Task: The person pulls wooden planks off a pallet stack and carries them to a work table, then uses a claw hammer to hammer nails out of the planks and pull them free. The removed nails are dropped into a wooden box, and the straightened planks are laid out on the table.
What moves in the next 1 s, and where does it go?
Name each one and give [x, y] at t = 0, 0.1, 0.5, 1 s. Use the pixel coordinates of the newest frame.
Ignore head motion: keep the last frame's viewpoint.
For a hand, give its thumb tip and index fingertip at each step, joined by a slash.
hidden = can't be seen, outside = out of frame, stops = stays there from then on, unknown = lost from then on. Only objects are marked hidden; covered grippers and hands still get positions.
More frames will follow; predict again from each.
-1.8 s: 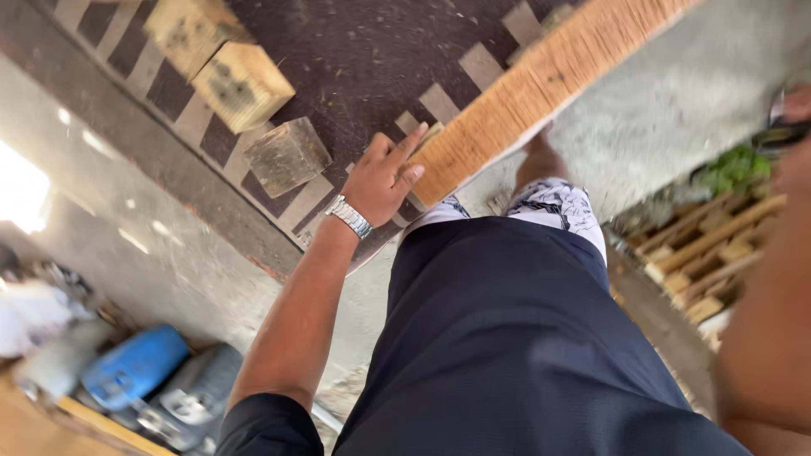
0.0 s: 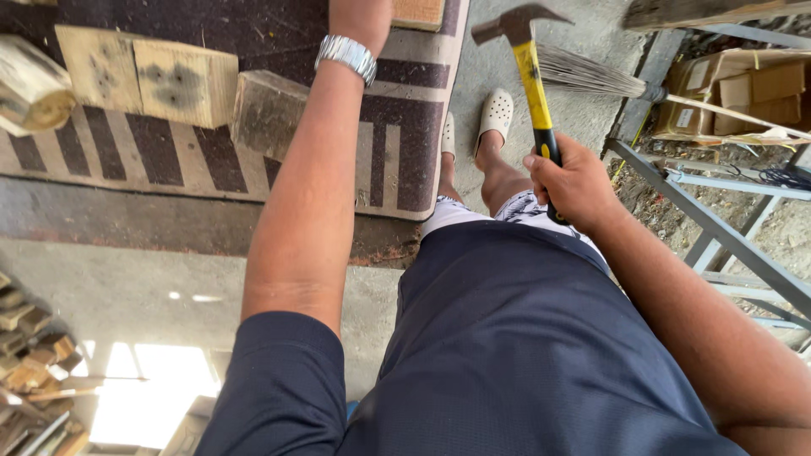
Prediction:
claw hammer with yellow and black handle: [533, 91] [543, 104] [564, 137] [533, 143]
handful of dark nails: hidden hidden [367, 68] [378, 83]
right hand: [529, 161]/[537, 167] [535, 171]/[542, 177] [548, 193]/[555, 199] [539, 206]/[548, 211]

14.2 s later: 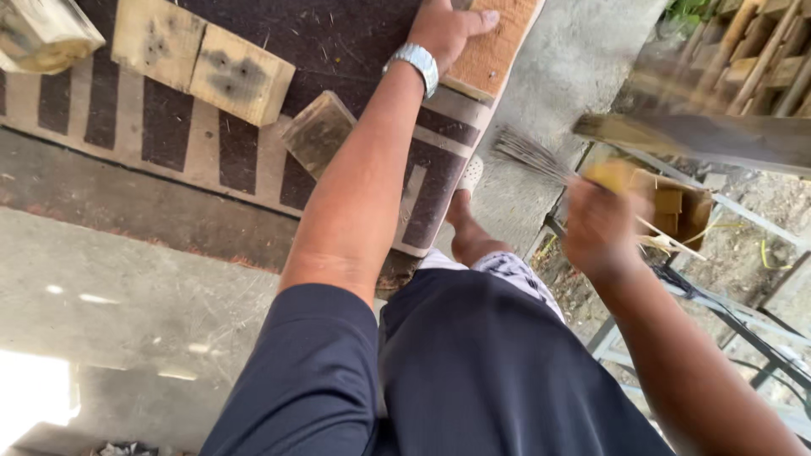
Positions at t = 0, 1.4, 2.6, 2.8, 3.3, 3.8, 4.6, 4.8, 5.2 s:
claw hammer with yellow and black handle: [611, 171] [587, 142] [626, 24] [613, 30] [588, 18] [611, 7] outside outside outside
long reddish-brown wooden plank: [497, 38] [497, 38] [497, 38] [497, 38] [497, 38] [497, 38] outside outside outside
single metal nail: hidden hidden [486, 13] [496, 5] outside [498, 7] stops
left hand: [503, 6]/outside [511, 5]/outside [467, 29]/[471, 18] [482, 17]/[482, 7] [484, 13]/[484, 0] [487, 16]/[491, 3] [492, 55]/[413, 40] [497, 61]/[424, 48] [502, 52]/[431, 43]
right hand: [578, 190]/[587, 181] [560, 171]/[577, 172] [637, 80]/[640, 89] [633, 84]/[637, 95] [616, 73]/[623, 79] [636, 48]/[643, 33] [684, 16]/outside [642, 41]/[654, 23] [730, 1]/outside

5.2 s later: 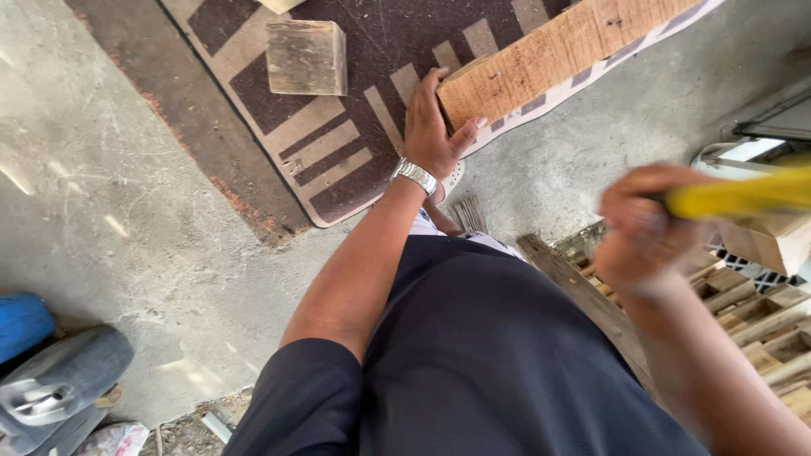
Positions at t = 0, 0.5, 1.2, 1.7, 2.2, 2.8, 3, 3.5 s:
claw hammer with yellow and black handle: [729, 198] [539, 129] [763, 151] [543, 131] [527, 138] [687, 191] [705, 222] [738, 146]
long reddish-brown wooden plank: [589, 32] [604, 21] [611, 15] [605, 24] [615, 20] outside outside outside
left hand: [486, 118]/[443, 67] [487, 117]/[444, 65] [483, 117]/[442, 66] [481, 122]/[442, 73] [478, 129]/[439, 74] [671, 28]/outside [701, 15]/outside outside
right hand: [618, 187]/[625, 177] [570, 170]/[575, 178] [649, 199]/[649, 180] [555, 176]/[572, 168] [535, 187]/[547, 190] [670, 216]/[668, 226] [697, 243]/[696, 253] [728, 171]/[723, 185]

